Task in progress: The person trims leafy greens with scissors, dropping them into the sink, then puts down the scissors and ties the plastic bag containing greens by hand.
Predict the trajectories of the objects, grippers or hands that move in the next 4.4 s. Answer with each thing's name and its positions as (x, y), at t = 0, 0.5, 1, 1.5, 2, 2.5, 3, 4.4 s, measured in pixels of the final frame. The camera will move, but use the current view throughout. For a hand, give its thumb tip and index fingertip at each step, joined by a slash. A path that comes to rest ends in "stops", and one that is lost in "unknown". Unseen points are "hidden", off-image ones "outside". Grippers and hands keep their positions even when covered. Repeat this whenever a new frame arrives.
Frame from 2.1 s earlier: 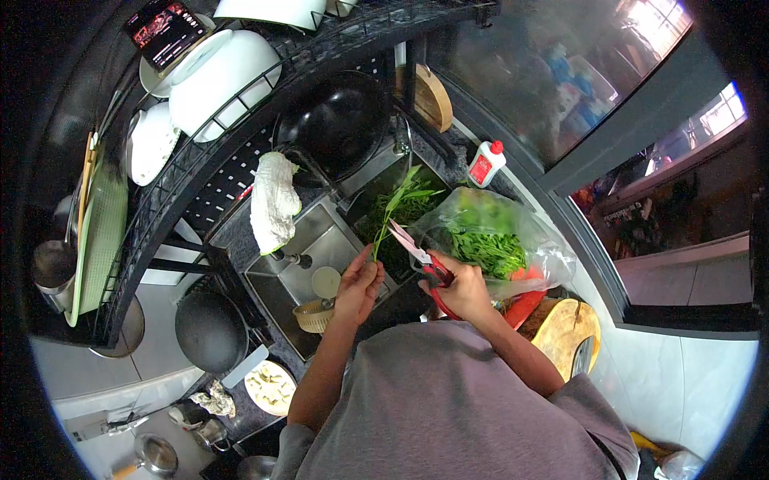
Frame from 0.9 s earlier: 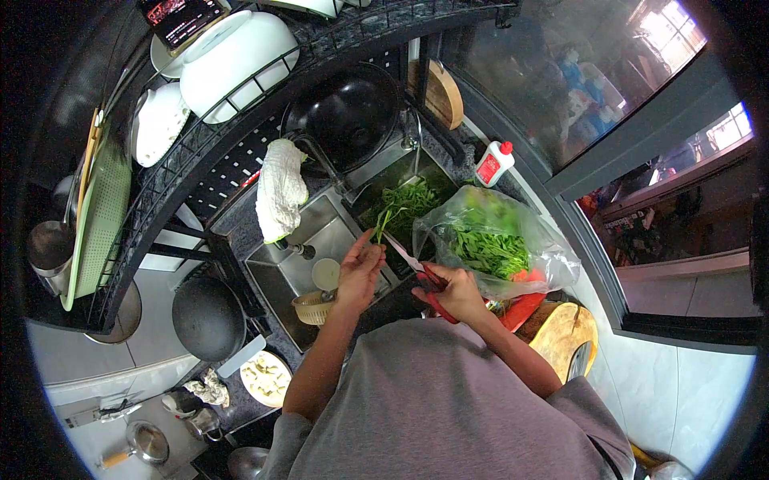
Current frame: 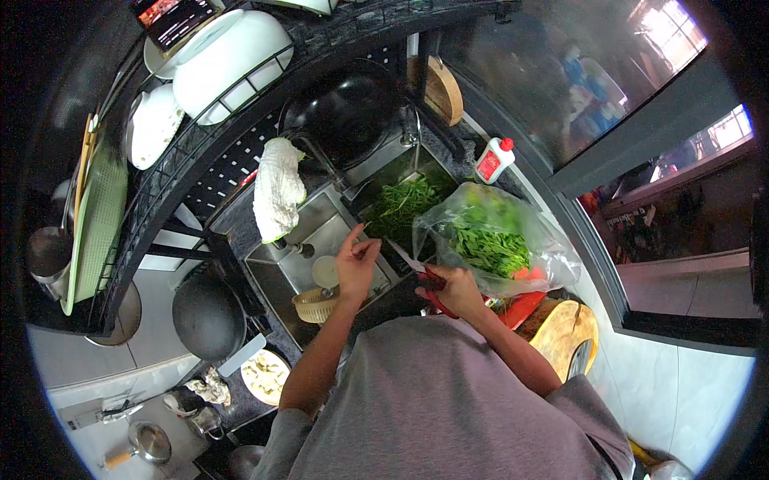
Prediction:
red-handled scissors: (424, 272) (498, 296) (533, 326) (547, 329) (538, 327) (518, 306) (490, 296) (426, 263)
leafy green stalk: hidden hidden hidden hidden hidden (480, 243) (423, 243) (389, 224)
left hand: (380, 246)/(365, 225) (431, 277)/(430, 272) (527, 334)/(526, 328) (534, 282)/(533, 276) (522, 256)/(530, 250) (464, 252)/(467, 242) (416, 266)/(416, 263) (367, 276)/(366, 270)
right hand: (420, 292)/(425, 266) (489, 313)/(500, 290) (516, 333)/(534, 311) (532, 338)/(548, 314) (526, 334)/(538, 308) (508, 327)/(519, 298) (480, 314)/(488, 288) (430, 285)/(434, 259)

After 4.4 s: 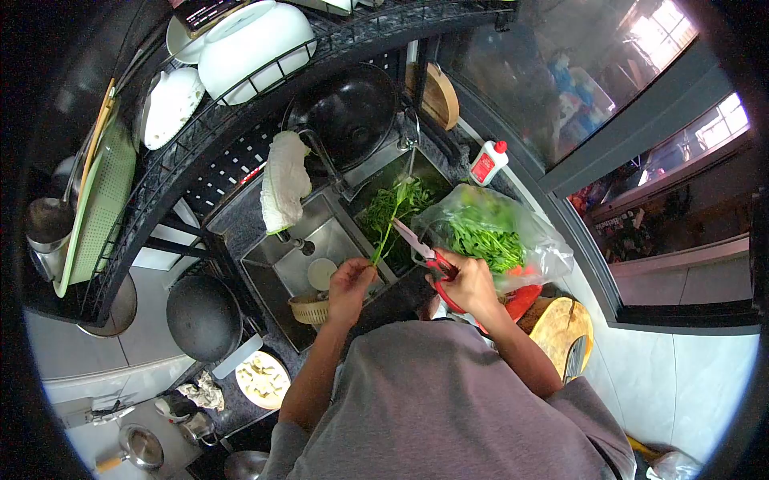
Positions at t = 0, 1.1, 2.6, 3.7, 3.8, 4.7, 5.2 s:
red-handled scissors: (429, 256) (419, 274) (415, 292) (506, 295) (512, 304) (532, 289) (450, 275)
leafy green stalk: (392, 220) (381, 235) (373, 244) hidden hidden hidden hidden
leafy green stalk: hidden hidden hidden hidden hidden (476, 217) (403, 203)
left hand: (370, 270)/(369, 265) (370, 263)/(367, 258) (370, 259)/(366, 255) (504, 254)/(510, 253) (509, 248)/(510, 249) (450, 215)/(449, 208) (356, 235)/(355, 230)
right hand: (434, 276)/(436, 251) (411, 290)/(410, 282) (405, 306)/(409, 290) (495, 315)/(506, 290) (501, 322)/(512, 294) (531, 311)/(529, 275) (447, 303)/(448, 270)

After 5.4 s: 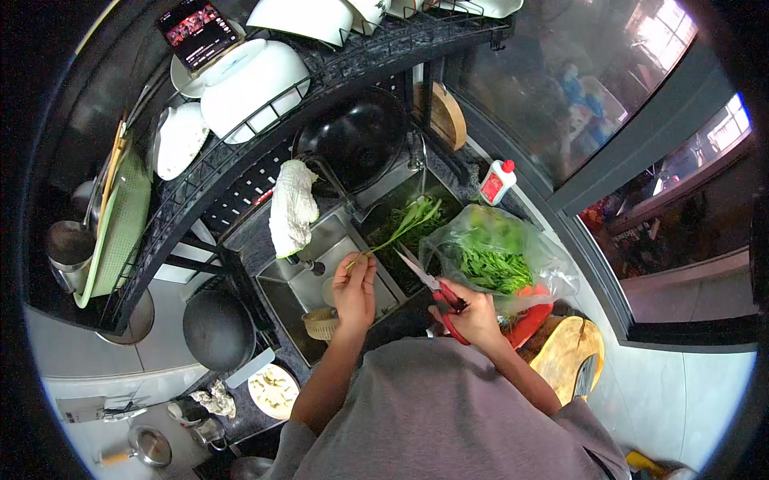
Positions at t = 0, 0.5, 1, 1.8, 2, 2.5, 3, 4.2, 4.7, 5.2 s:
red-handled scissors: (435, 286) (422, 277) (419, 292) (421, 291) (420, 290) (463, 309) (503, 334) (494, 330) (505, 331) (505, 312)
leafy green stalk: (405, 224) (402, 230) (382, 237) (384, 249) (388, 251) hidden hidden hidden hidden hidden
left hand: (358, 261)/(358, 255) (361, 264)/(364, 258) (360, 260)/(362, 254) (375, 260)/(372, 250) (380, 260)/(375, 251) (444, 304)/(442, 302) (522, 287)/(523, 284) (519, 281)/(519, 278) (518, 275)/(520, 271) (421, 242)/(421, 240)
right hand: (434, 311)/(439, 283) (426, 297)/(430, 275) (413, 311)/(414, 298) (419, 307)/(421, 286) (415, 308)/(417, 285) (459, 326)/(461, 303) (500, 354)/(504, 325) (490, 352)/(495, 319) (497, 351)/(504, 320) (499, 330)/(501, 311)

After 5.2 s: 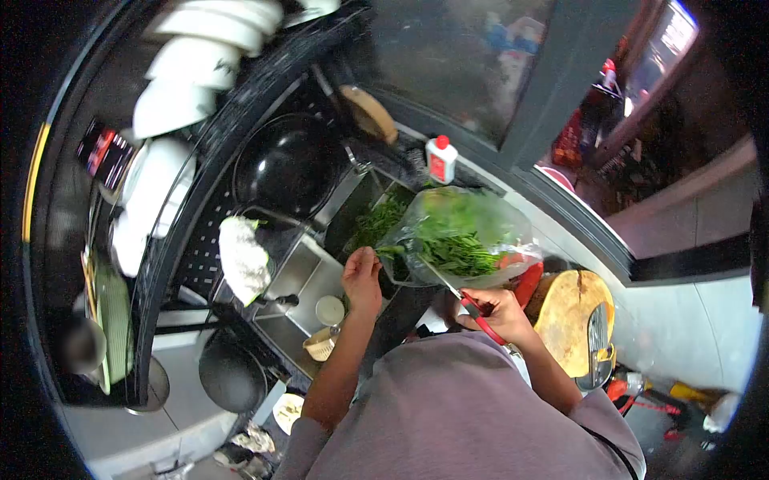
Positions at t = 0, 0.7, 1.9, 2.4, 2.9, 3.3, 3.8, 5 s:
red-handled scissors: (464, 300) (446, 334) (463, 308) (436, 294) (397, 282) (391, 277) (389, 275) (377, 293)
leafy green stalk: hidden hidden (421, 257) (355, 235) (342, 240) (347, 240) (339, 255) (333, 264)
left hand: (365, 252)/(366, 249) (476, 263)/(480, 257) (395, 266)/(394, 262) (352, 298)/(360, 293) (336, 296)/(344, 290) (336, 299)/(345, 292) (333, 297)/(344, 289) (331, 294)/(332, 283)
right hand: (461, 320)/(460, 299) (453, 351)/(445, 327) (460, 331)/(459, 301) (431, 314)/(432, 292) (397, 304)/(399, 276) (397, 298)/(395, 270) (387, 293)/(390, 270) (379, 315)/(378, 289)

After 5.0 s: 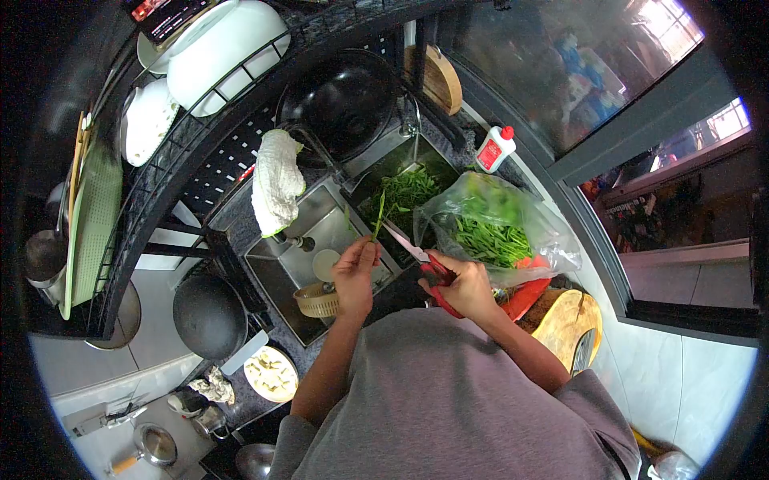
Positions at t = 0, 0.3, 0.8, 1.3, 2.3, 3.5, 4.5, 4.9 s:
red-handled scissors: (427, 259) (425, 255) (424, 267) (434, 267) (487, 286) (526, 306) (492, 300) (449, 274)
leafy green stalk: hidden hidden hidden hidden hidden hidden (427, 206) (401, 214)
left hand: (370, 248)/(371, 236) (372, 248)/(373, 238) (378, 239)/(377, 232) (382, 236)/(382, 225) (455, 242)/(457, 238) (542, 220)/(548, 218) (424, 256)/(429, 249) (395, 257)/(392, 245)
right hand: (424, 283)/(428, 254) (427, 276)/(431, 248) (420, 291)/(424, 270) (429, 289)/(435, 264) (487, 306)/(490, 282) (522, 321)/(527, 299) (486, 320)/(491, 293) (450, 296)/(454, 267)

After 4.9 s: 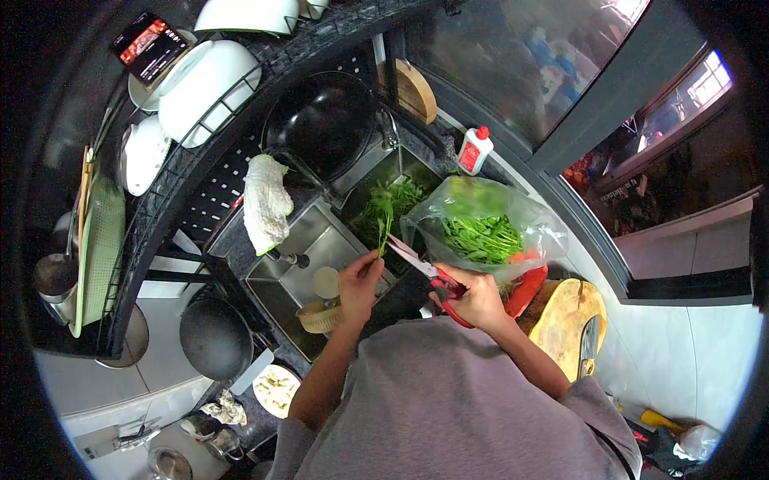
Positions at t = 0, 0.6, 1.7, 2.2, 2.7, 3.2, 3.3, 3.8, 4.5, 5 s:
red-handled scissors: (434, 274) (428, 267) (412, 268) (409, 264) (436, 258) (537, 274) (536, 281) (518, 312) (492, 301) (452, 299)
leafy green stalk: (384, 222) (381, 231) (373, 223) (367, 226) (369, 231) hidden hidden hidden hidden hidden
leafy green stalk: hidden hidden hidden hidden hidden hidden hidden hidden (446, 228) (417, 244)
left hand: (383, 263)/(380, 253) (374, 268)/(372, 258) (366, 252)/(364, 242) (367, 250)/(361, 237) (365, 244)/(357, 228) (466, 248)/(469, 242) (477, 243)/(483, 237) (499, 247)/(500, 244) (420, 245)/(420, 239) (381, 276)/(379, 271)
right hand: (437, 295)/(438, 266) (441, 291)/(435, 260) (407, 285)/(410, 268) (412, 284)/(411, 258) (429, 277)/(435, 253) (529, 289)/(534, 267) (528, 296)/(534, 273) (516, 322)/(518, 301) (498, 314)/(492, 292) (458, 316)/(450, 290)

